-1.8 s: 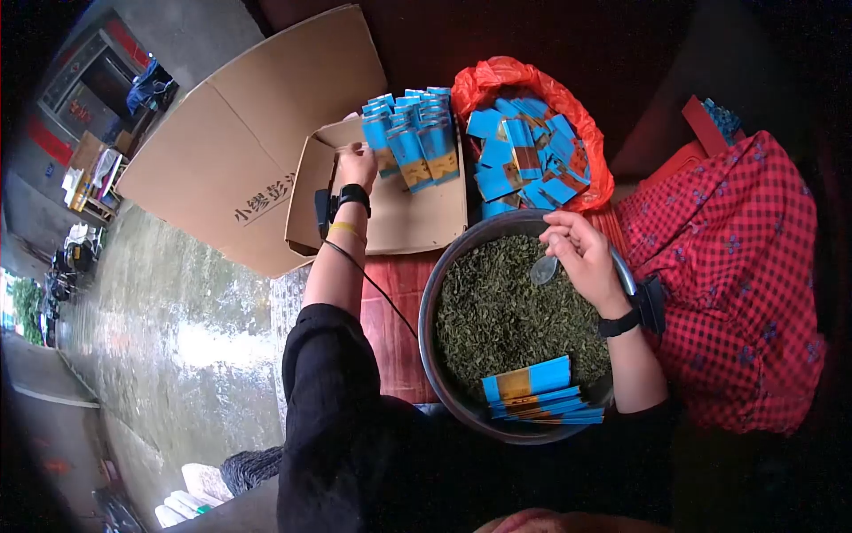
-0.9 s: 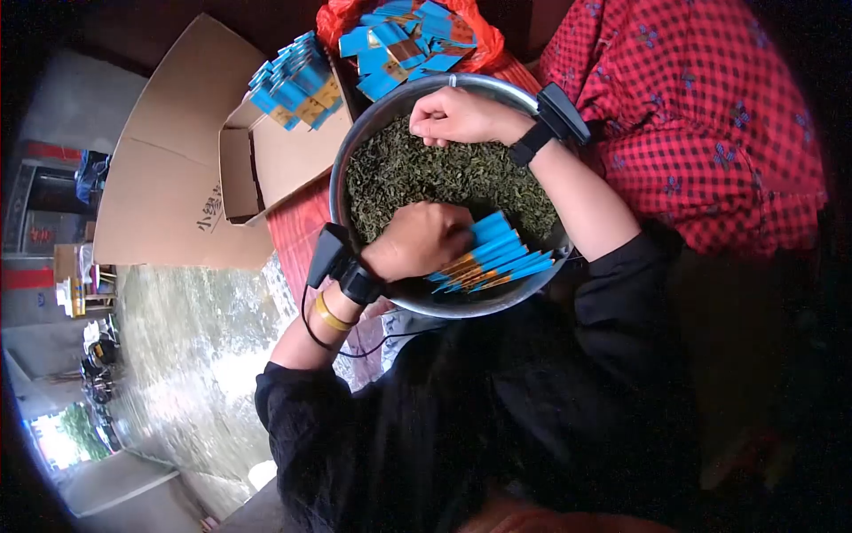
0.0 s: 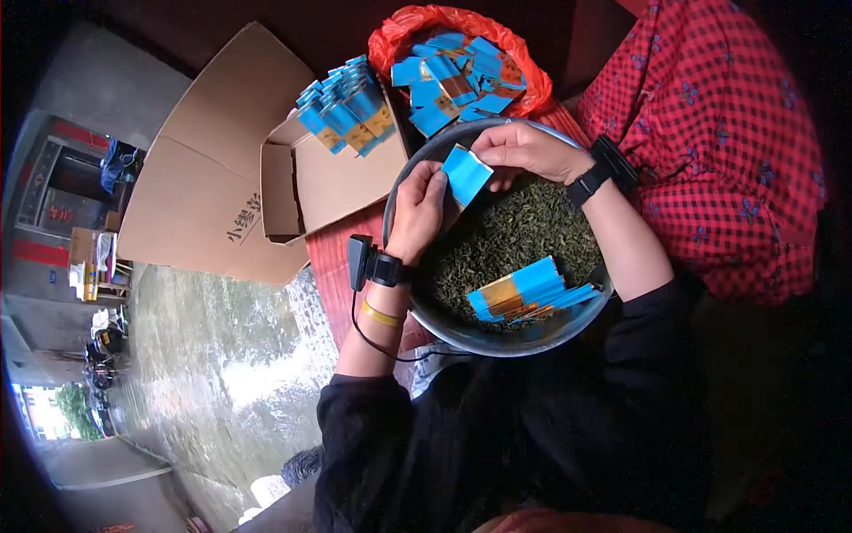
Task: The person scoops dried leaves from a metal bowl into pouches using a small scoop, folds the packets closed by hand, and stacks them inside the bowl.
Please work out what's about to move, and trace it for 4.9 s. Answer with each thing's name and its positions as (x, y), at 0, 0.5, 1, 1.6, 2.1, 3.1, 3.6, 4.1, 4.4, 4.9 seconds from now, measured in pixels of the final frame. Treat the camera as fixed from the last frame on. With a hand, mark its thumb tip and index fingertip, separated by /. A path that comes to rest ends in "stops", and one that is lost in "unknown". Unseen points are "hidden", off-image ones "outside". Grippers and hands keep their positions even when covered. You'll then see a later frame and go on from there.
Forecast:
small clear plastic scoop: (509, 131) (507, 133) (507, 132) (487, 168) (473, 167) (482, 140) (476, 165) (475, 128) (478, 124) (451, 152)
blue and gold pouch: (461, 183) (480, 181) (478, 179) (458, 170) (443, 164) (452, 165) (450, 164) (456, 166) (454, 165) (448, 175)
left hand: (442, 173)/(448, 177) (473, 189)/(460, 172) (483, 201)/(469, 165) (472, 189)/(447, 159) (460, 180)/(429, 152) (465, 185)/(436, 158) (463, 184)/(432, 156) (467, 187)/(437, 156) stops
right hand: (481, 153)/(472, 163) (478, 177)/(476, 182) (483, 171)/(482, 178) (489, 157)/(500, 154) (480, 164)/(480, 165) (494, 116)/(495, 111) (481, 169)/(483, 168) (496, 104)/(487, 112) (499, 103)/(493, 106) (467, 157)/(468, 148)

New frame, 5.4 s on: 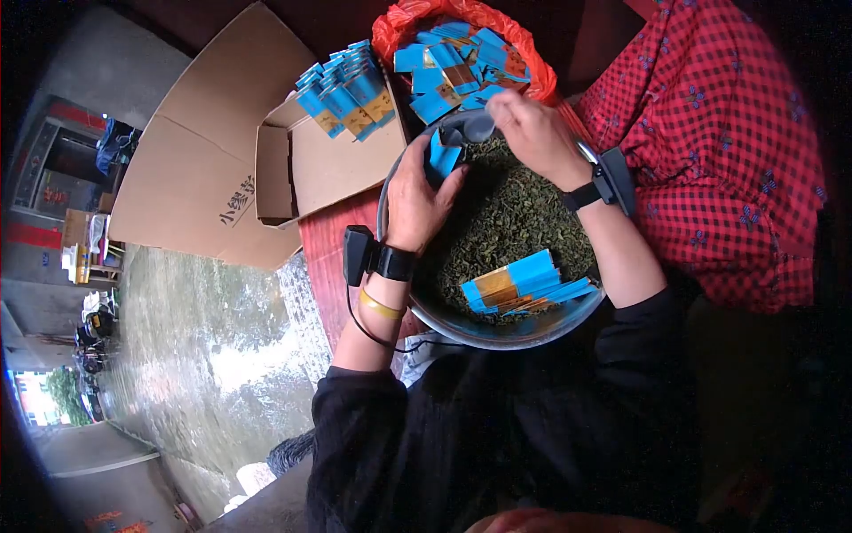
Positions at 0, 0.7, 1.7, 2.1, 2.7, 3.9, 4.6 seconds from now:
small clear plastic scoop: (478, 127) (489, 118) (475, 164) (481, 117) (486, 144) hidden hidden
blue and gold pouch: (443, 157) (448, 156) (443, 156) (445, 156) (436, 155) (470, 169) (471, 136)
left hand: (459, 170)/(427, 136) (465, 176)/(432, 135) (461, 173)/(429, 131) (461, 172)/(430, 131) (459, 172)/(424, 130) (448, 166)/(446, 162) (472, 177)/(451, 136)
right hand: (495, 110)/(496, 107) (511, 90)/(503, 101) (483, 164)/(483, 160) (504, 94)/(499, 101) (505, 110)/(505, 115) (476, 188)/(478, 174) (470, 147)/(475, 150)

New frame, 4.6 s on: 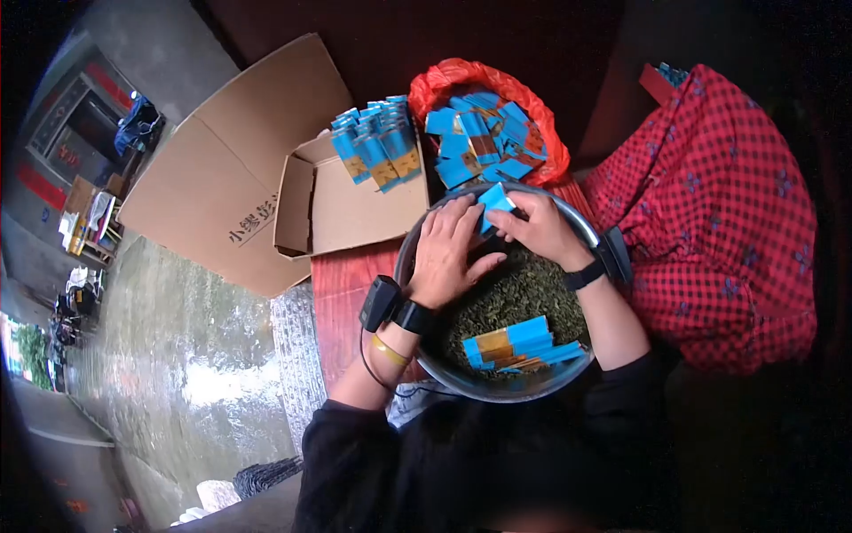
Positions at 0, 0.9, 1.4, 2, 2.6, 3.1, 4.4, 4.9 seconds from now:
small clear plastic scoop: hidden hidden hidden (507, 209) (481, 229) (481, 242) hidden (491, 221)
blue and gold pouch: (494, 209) (483, 246) (306, 173) (326, 138) stops
blue and gold pouch: (506, 342) (506, 342) (506, 342) (506, 342) (506, 342) (507, 322) (473, 229) (459, 221)
left hand: (489, 245)/(478, 206) (470, 229)/(463, 231) (292, 168)/(296, 169) (327, 143)/(322, 145) (328, 148)/(329, 149) (492, 320)/(491, 310) (480, 253)/(466, 209) (470, 242)/(449, 208)
right hand: (492, 218)/(495, 221) (488, 217)/(493, 218) (486, 223)/(482, 225) (487, 229)/(486, 230) (470, 202)/(472, 205) (498, 248)/(497, 250) (477, 219)/(476, 224) (481, 200)/(488, 207)

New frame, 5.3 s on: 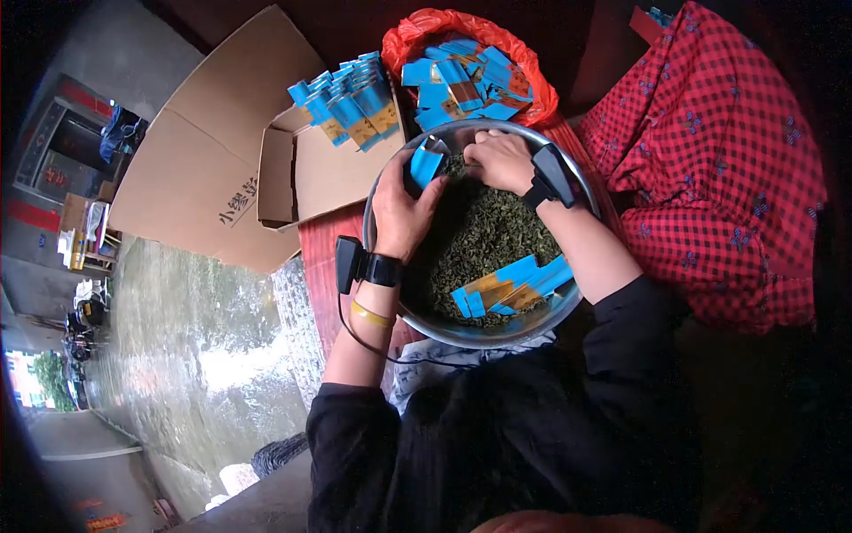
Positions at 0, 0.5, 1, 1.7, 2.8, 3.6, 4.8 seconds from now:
small clear plastic scoop: (465, 169) (453, 161) (467, 154) (475, 142) (453, 166) (444, 140) (453, 132)
right hand: (473, 171)/(474, 160) (468, 159)/(466, 154) (475, 134)/(479, 127) (478, 107)/(477, 122) (462, 164)/(457, 162) (459, 127)/(464, 121) (474, 112)/(476, 108)

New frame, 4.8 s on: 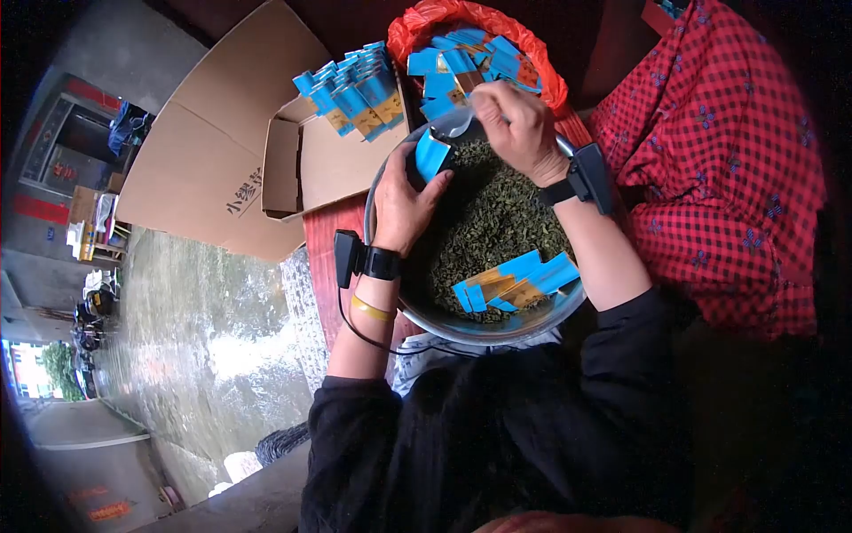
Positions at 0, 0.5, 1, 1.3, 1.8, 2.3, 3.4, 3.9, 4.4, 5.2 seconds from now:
small clear plastic scoop: (454, 123) hidden hidden hidden hidden hidden hidden hidden hidden (442, 172)
blue and gold pouch: (431, 156) (430, 155) (439, 165) (436, 161) (434, 167) (443, 172) (438, 173) (438, 148) (439, 155) (294, 130)
left hand: (447, 175)/(414, 144) (446, 175)/(413, 139) (441, 187)/(430, 151) (451, 185)/(436, 155) (446, 178)/(444, 174) (435, 168)/(439, 176) (421, 162)/(419, 161) (442, 172)/(408, 137) (422, 160)/(417, 147) (285, 133)/(288, 134)
right hand: (474, 102)/(478, 98) (445, 166)/(443, 148) (440, 180)/(437, 157) (438, 177)/(440, 155) (436, 171)/(440, 155) (442, 151)/(453, 146) (436, 159)/(443, 148) (445, 133)/(461, 136) (450, 127)/(453, 122) (442, 164)/(431, 139)

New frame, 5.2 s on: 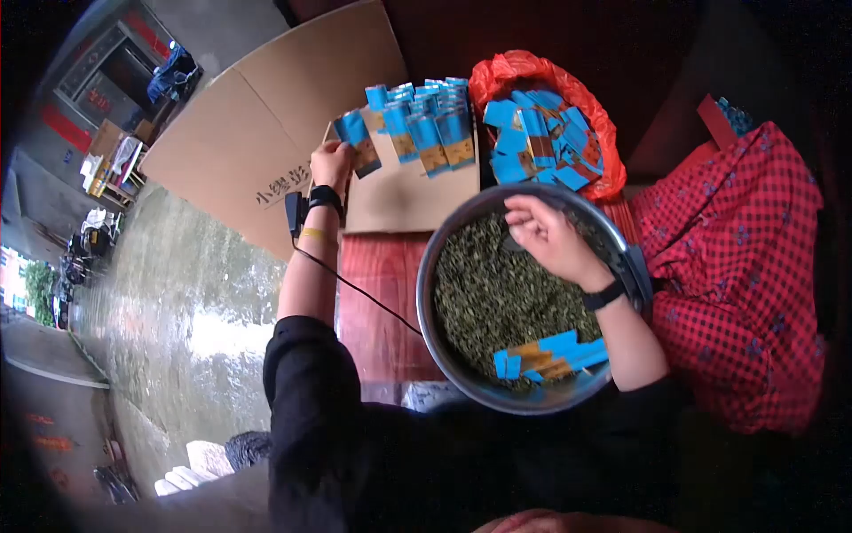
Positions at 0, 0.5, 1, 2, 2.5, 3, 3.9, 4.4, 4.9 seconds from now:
small clear plastic scoop: (514, 241) (540, 221) (529, 247) (526, 246) (531, 229) (518, 244) (570, 207) (539, 215) hidden
blue and gold pouch: (357, 143) (370, 110) (382, 106) stops
blue and gold pouch: (537, 353) (537, 353) (537, 353) (544, 360) (507, 240) (480, 231) (497, 242) (513, 236) (510, 232)
left hand: (348, 144)/(349, 145) (364, 119)/(362, 119) (432, 161)/(438, 160) (542, 361)/(540, 358) (493, 243)/(491, 239) (464, 225)/(465, 230) (483, 240)/(481, 244) (511, 267)/(496, 220) (519, 259)/(495, 191)
right hand: (516, 233)/(510, 204) (516, 254)/(508, 227) (538, 235)/(533, 229) (542, 240)/(539, 240) (543, 227)/(544, 220) (531, 228)/(530, 224) (584, 172)/(569, 185) (547, 201)/(547, 202) (540, 226)/(548, 222)

